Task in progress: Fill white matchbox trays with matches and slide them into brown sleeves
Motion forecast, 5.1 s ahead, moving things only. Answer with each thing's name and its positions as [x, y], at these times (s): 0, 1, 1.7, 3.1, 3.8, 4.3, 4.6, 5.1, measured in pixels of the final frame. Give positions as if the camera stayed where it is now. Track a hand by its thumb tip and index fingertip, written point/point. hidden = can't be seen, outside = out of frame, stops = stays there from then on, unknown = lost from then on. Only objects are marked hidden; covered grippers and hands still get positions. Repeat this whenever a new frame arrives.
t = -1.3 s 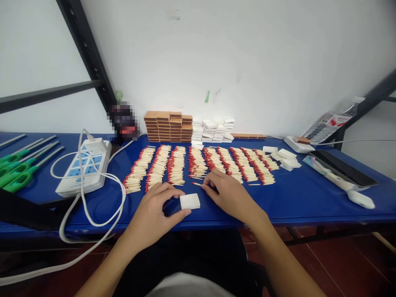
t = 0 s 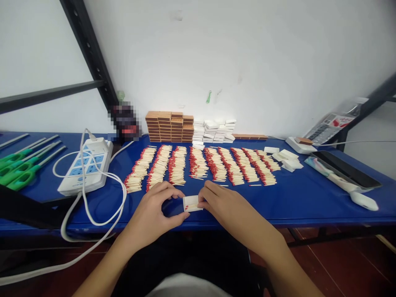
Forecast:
red-tipped match: hidden hidden hidden hidden [195, 184] [192, 196] hidden hidden
right hand: [202, 202]/[202, 207] [207, 179]/[207, 184] [204, 180]/[203, 184] [204, 181]/[195, 177] [202, 181]/[203, 186] [199, 194]/[200, 198] [196, 197]/[198, 200] [206, 178]/[202, 178]

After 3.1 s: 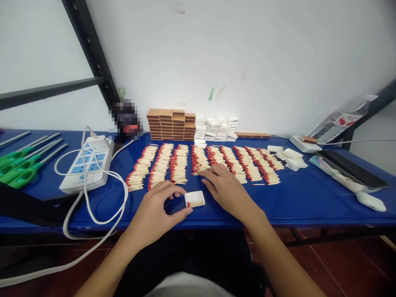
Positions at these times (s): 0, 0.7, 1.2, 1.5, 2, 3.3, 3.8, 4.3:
red-tipped match: hidden [197, 183] [194, 195] hidden hidden hidden hidden hidden
red-tipped match: hidden hidden hidden hidden hidden [199, 181] [200, 182] [193, 197]
right hand: [206, 179]/[197, 175] [204, 180]/[205, 185] [201, 192]/[202, 197] [199, 195]/[200, 198] [208, 177]/[204, 176] [205, 179]/[206, 184] [205, 180]/[206, 183] [198, 193]/[200, 198]

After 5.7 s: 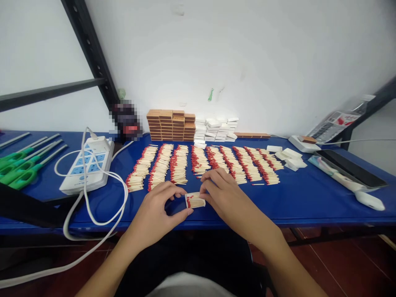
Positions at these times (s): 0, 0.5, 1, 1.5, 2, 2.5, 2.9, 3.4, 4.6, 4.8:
red-tipped match: hidden hidden [201, 182] [193, 198] hidden hidden hidden hidden hidden hidden
right hand: [201, 192]/[201, 195] [202, 183]/[200, 187] [205, 180]/[207, 182] [196, 194]/[196, 195] [204, 178]/[202, 181] [210, 181]/[212, 185] [205, 179]/[206, 184] [203, 181]/[205, 185] [207, 176]/[205, 178] [207, 177]/[206, 178]

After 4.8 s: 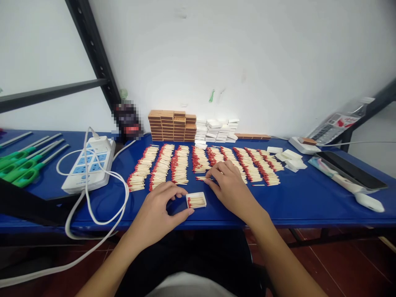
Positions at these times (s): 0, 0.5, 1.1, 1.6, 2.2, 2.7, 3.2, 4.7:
red-tipped match: [201, 179] [201, 182] [202, 183] [196, 197] hidden hidden hidden hidden
right hand: [207, 177]/[207, 179] [207, 179]/[207, 180] [206, 179]/[207, 181] [201, 193]/[201, 195] [208, 179]/[204, 180] [207, 177]/[205, 180] [205, 179]/[206, 182] [204, 178]/[202, 175]

